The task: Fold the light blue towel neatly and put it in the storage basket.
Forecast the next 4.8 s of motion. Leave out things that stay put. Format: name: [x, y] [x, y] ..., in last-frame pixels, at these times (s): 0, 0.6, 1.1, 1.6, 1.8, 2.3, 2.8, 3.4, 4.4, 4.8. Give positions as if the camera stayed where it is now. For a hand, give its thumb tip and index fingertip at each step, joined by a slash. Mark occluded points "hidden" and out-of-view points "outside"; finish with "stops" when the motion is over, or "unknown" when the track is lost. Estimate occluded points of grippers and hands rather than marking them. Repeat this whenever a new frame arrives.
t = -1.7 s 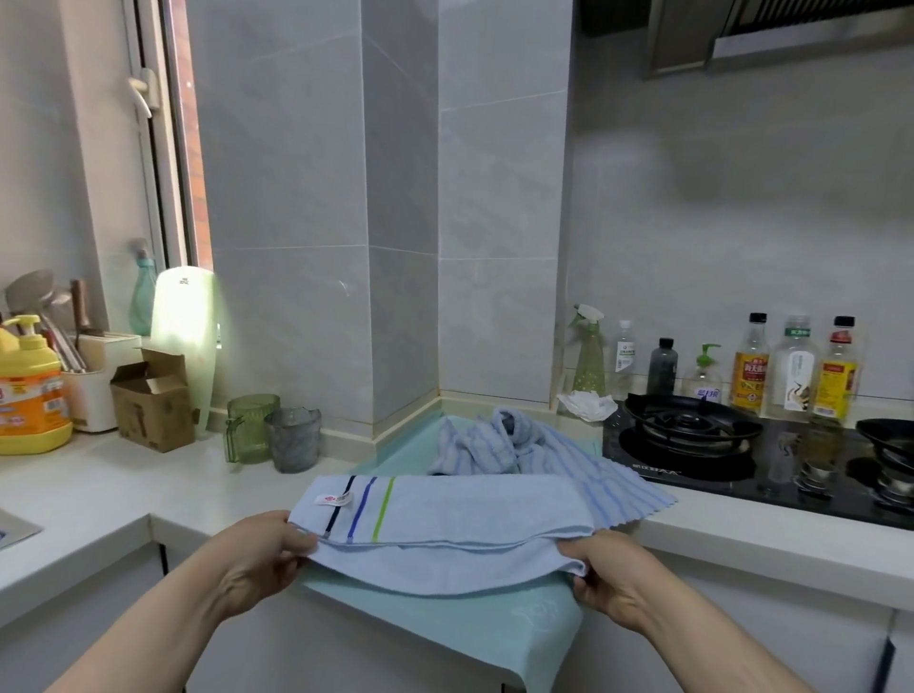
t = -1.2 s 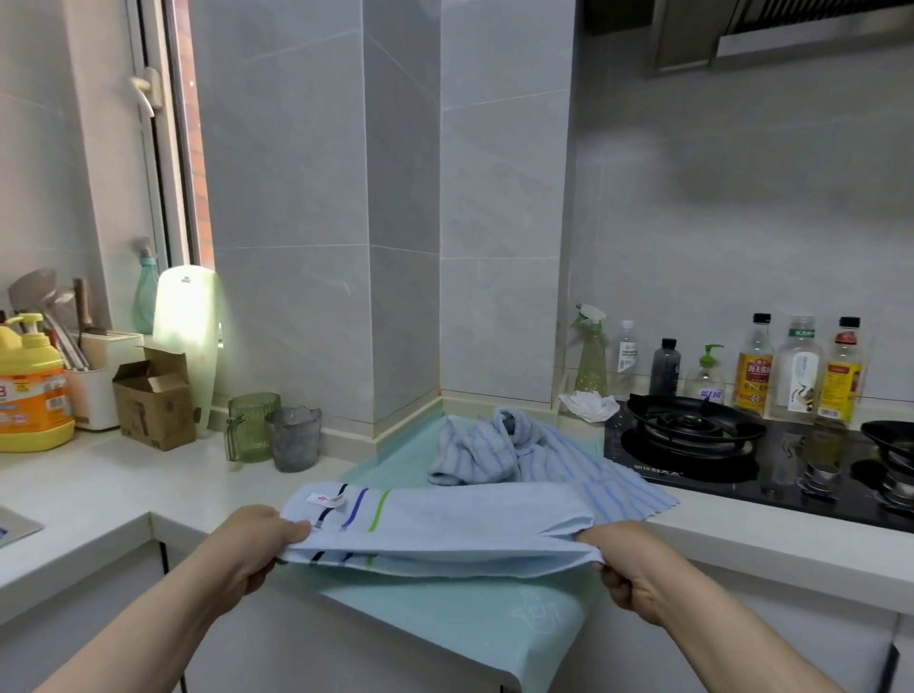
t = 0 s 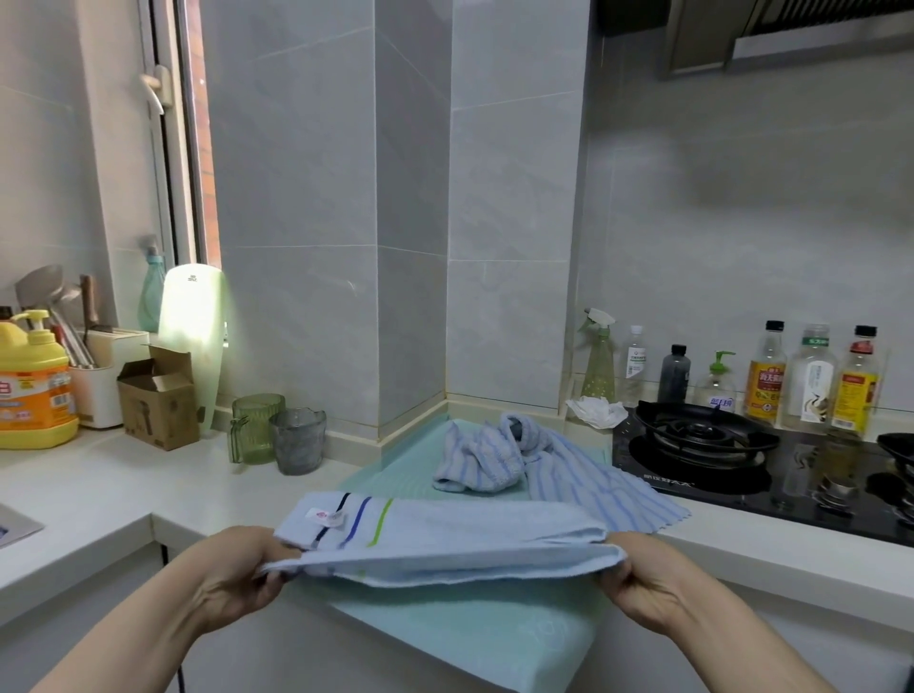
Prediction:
light blue towel: [446, 537] [445, 566] [439, 534] [441, 528] [444, 522] [445, 533] [448, 535] [444, 501] [441, 544] [440, 534]
left hand: [284, 578]/[307, 560] [316, 487]/[319, 516] [317, 490]/[326, 487] [338, 453]/[338, 470] [338, 466]/[354, 467] [317, 523]/[324, 520] [353, 470]/[344, 481] [321, 432]/[333, 433] [320, 517]/[311, 521] [309, 489]/[309, 509]
right hand: [589, 562]/[562, 539] [583, 505]/[573, 531] [564, 506]/[545, 492] [555, 457]/[549, 467] [549, 469]/[538, 462] [581, 541]/[555, 521] [548, 473]/[555, 486] [566, 452]/[559, 452] [549, 515]/[564, 524] [576, 498]/[572, 508]

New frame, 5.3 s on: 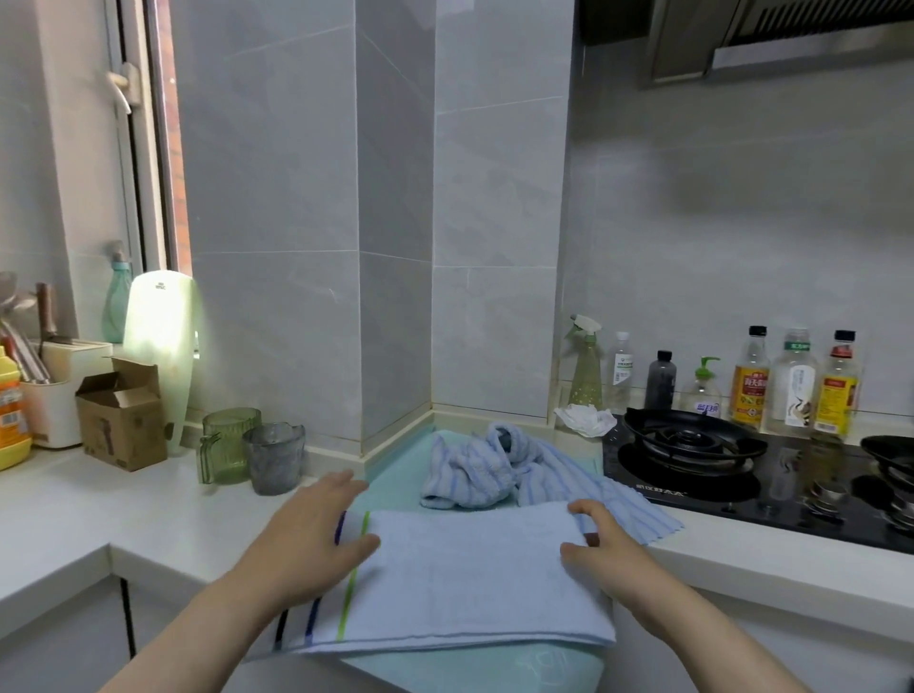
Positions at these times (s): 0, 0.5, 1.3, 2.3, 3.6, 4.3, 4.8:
light blue towel: [446, 580] [443, 580] [509, 565] [423, 567] [398, 560] [454, 540] [444, 557]
left hand: [384, 530]/[366, 466] [430, 605]/[416, 517] [540, 627]/[491, 524] [411, 533]/[396, 530] [428, 522]/[435, 502] [417, 513]/[429, 513] [398, 521]/[398, 520]
right hand: [565, 548]/[562, 512] [563, 568]/[541, 526] [613, 520]/[571, 468] [438, 603]/[441, 539] [459, 552]/[437, 534] [492, 490]/[492, 494] [507, 530]/[507, 522]

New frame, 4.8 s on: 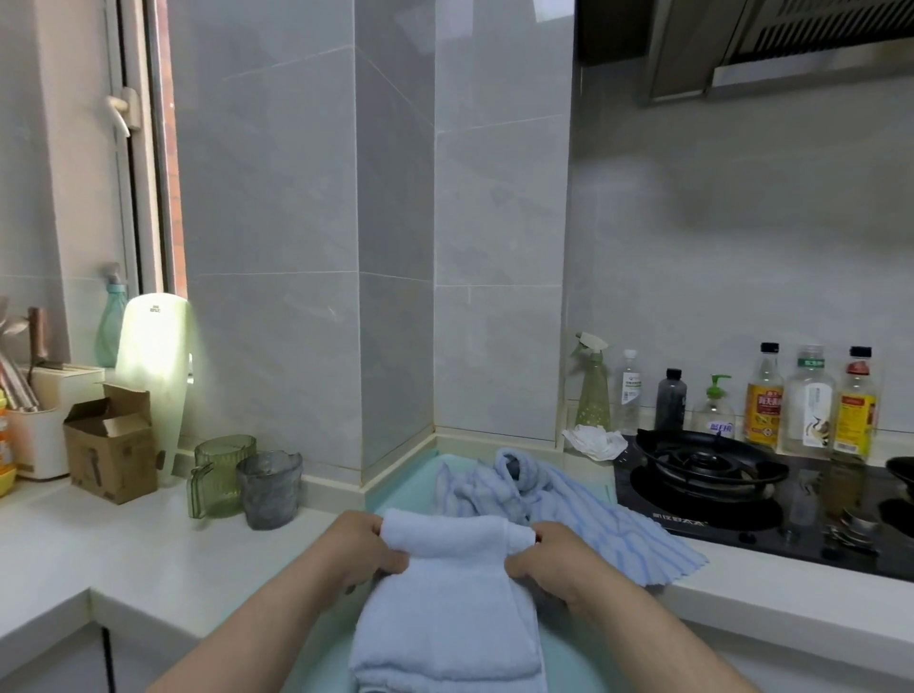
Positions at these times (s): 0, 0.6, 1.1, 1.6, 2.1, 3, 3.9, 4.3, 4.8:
light blue towel: [450, 603] [447, 605] [449, 609] [448, 637] [443, 646] [450, 557] stops
left hand: [400, 563]/[400, 561] [389, 560]/[403, 550] [415, 614]/[416, 570] [376, 603]/[405, 613] [407, 649]/[389, 574] [418, 568]/[413, 535] [408, 572]/[405, 532] [406, 573]/[400, 531] [419, 573]/[391, 538]
right hand: [518, 572]/[518, 562] [500, 590]/[492, 549] [492, 597]/[483, 561] [515, 646]/[490, 619] [479, 634]/[500, 555] [484, 568]/[493, 528] [494, 583]/[493, 521] [493, 580]/[494, 520] [492, 604]/[499, 525]

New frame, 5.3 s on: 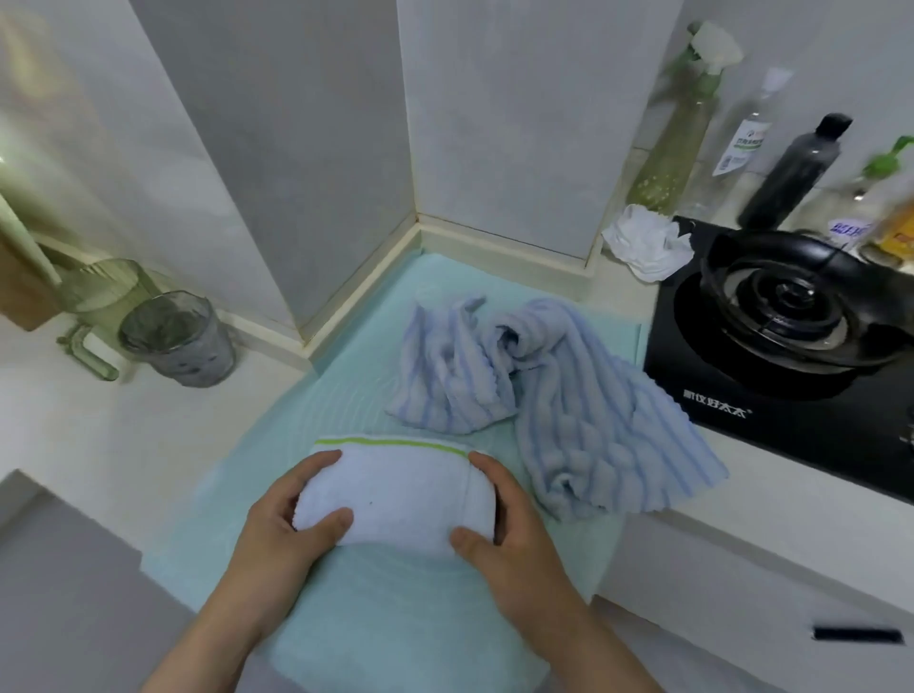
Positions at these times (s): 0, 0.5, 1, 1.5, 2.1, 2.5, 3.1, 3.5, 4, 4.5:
light blue towel: [400, 494] [430, 503] [803, 476] outside hidden outside outside outside outside outside
left hand: [355, 520]/[342, 461] [379, 541]/[376, 467] [715, 496]/[685, 388] outside unknown
right hand: [452, 541]/[467, 460] [488, 555]/[501, 465] [886, 592]/outside outside unknown

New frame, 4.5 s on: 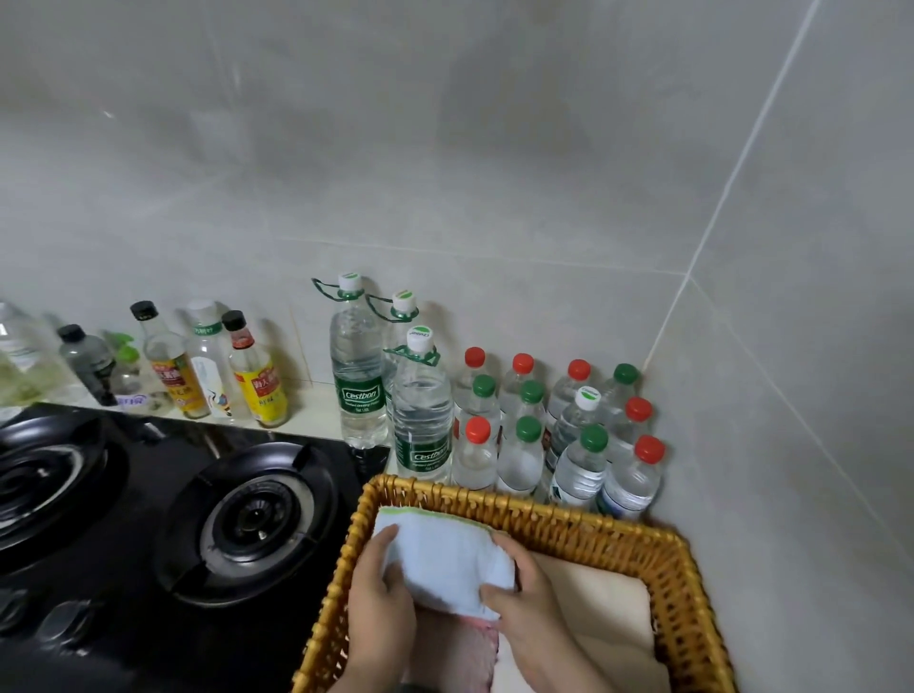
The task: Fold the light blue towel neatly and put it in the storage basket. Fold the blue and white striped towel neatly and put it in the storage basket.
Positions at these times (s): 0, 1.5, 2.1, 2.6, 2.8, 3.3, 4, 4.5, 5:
light blue towel: [446, 562] [459, 571] [456, 567] [426, 585] [426, 585] [426, 585] hidden hidden hidden
left hand: [391, 570]/[397, 524] [454, 576]/[413, 558] [450, 558]/[401, 535] [260, 579]/[258, 519] [107, 670]/[113, 595] outside unknown
right hand: [480, 602]/[484, 540] [471, 597]/[489, 539] [478, 567]/[487, 522] [469, 524]/[459, 486] [400, 564]/[388, 516] outside unknown

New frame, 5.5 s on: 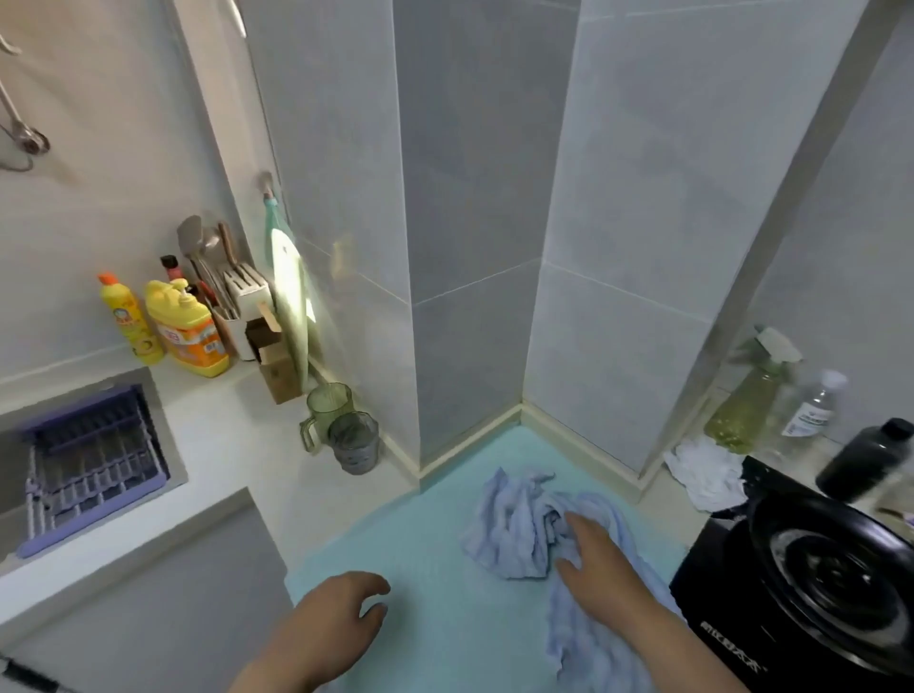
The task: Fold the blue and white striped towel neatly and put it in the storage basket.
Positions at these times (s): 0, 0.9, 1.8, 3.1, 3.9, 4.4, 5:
blue and white striped towel: [557, 557] [536, 613] [533, 551] [486, 574] [480, 590] [465, 602] [475, 600]
left hand: [387, 593]/[397, 572] [476, 551]/[490, 548] [456, 540]/[450, 553] [405, 522]/[404, 534] [377, 574]/[360, 580] [415, 609]/[424, 595] [398, 650]/[425, 627]
right hand: [558, 552]/[546, 531] [526, 617]/[508, 608] [585, 600]/[577, 610] [552, 567]/[539, 549] [559, 637]/[548, 637] [470, 618]/[458, 632] [465, 648]/[458, 647]

